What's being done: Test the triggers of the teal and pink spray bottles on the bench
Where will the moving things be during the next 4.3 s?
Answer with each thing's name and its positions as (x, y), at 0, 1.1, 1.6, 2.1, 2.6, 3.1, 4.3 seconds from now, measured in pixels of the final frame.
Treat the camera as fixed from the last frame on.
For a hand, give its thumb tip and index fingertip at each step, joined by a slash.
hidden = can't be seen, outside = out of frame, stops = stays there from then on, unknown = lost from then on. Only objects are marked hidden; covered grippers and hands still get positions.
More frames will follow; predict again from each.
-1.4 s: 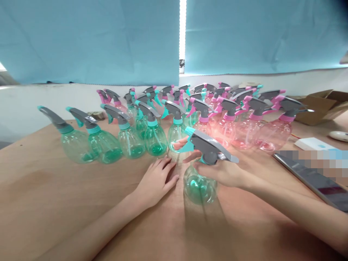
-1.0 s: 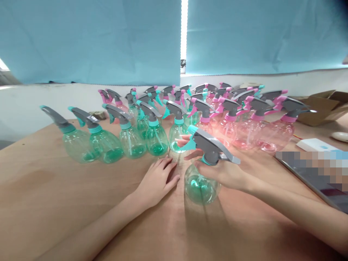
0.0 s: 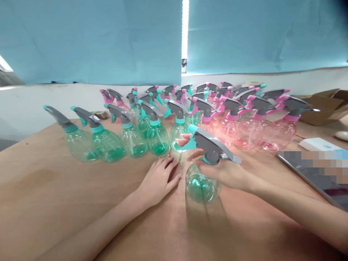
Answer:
right hand: (196, 163)/(180, 148) (196, 162)/(179, 145) (200, 165)/(200, 164) (201, 165)/(197, 163) (195, 161)/(181, 148) (196, 161)/(182, 150) (202, 164)/(196, 158)

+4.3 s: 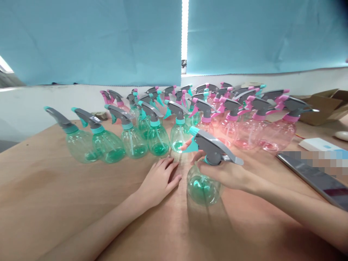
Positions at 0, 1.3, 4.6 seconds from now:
teal spray bottle: (206, 173) (206, 174) (53, 155)
teal spray bottle: (79, 141) (79, 141) (76, 152)
left hand: (180, 176)/(179, 164) (180, 176)/(179, 164) (60, 164)/(41, 153)
right hand: (202, 164)/(197, 158) (198, 163)/(187, 155) (69, 155)/(79, 150)

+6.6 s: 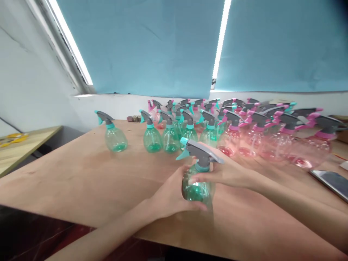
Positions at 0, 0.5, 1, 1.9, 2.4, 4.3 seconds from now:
teal spray bottle: (198, 179) (224, 167) (225, 158) (226, 155) (225, 158) hidden
left hand: (208, 213)/(198, 166) (233, 202)/(223, 157) (217, 190)/(213, 167) (214, 189)/(211, 169) (215, 188)/(210, 169) (211, 187)/(207, 168)
right hand: (191, 179)/(189, 161) (216, 155)/(210, 146) (220, 151)/(212, 142) (220, 149)/(212, 141) (217, 153)/(209, 134) unknown

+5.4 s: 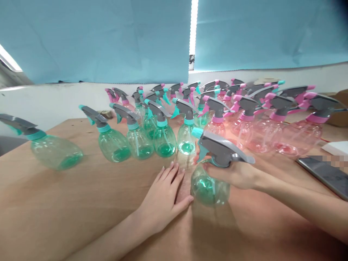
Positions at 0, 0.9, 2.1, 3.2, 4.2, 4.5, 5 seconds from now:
right hand: (204, 165)/(199, 162) (197, 159)/(187, 154) (197, 160)/(183, 146) (206, 165)/(199, 159) (196, 160)/(182, 157) (196, 160)/(182, 153) (196, 161)/(178, 141)

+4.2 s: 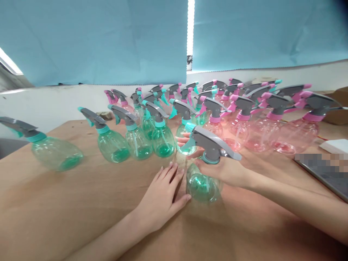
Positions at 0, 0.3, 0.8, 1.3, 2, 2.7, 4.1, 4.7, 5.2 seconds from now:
right hand: (192, 160)/(179, 157) (192, 160)/(178, 153) (193, 161)/(175, 142) (194, 162)/(189, 163) (200, 163)/(197, 161) (199, 161)/(182, 149) (196, 160)/(182, 149) (200, 161)/(198, 157) (198, 162)/(186, 153)

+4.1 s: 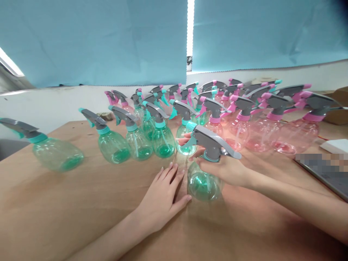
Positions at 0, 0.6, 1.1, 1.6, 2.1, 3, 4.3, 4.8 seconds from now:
teal spray bottle: (206, 171) (211, 170) (211, 171) (207, 173) (148, 201) hidden (80, 150) (75, 155)
darker teal spray bottle: (111, 142) (111, 142) (111, 142) (111, 142) (111, 142) (111, 142) (110, 150) (104, 165)
left hand: (191, 197)/(186, 172) (189, 196)/(185, 172) (189, 196)/(186, 173) (193, 203)/(189, 173) (164, 226)/(152, 179) unknown
right hand: (197, 160)/(182, 149) (201, 161)/(198, 158) (199, 162)/(187, 153) (195, 160)/(178, 143) (128, 190)/(126, 175) (89, 167)/(101, 152) (95, 154)/(109, 136) (87, 173)/(103, 149)

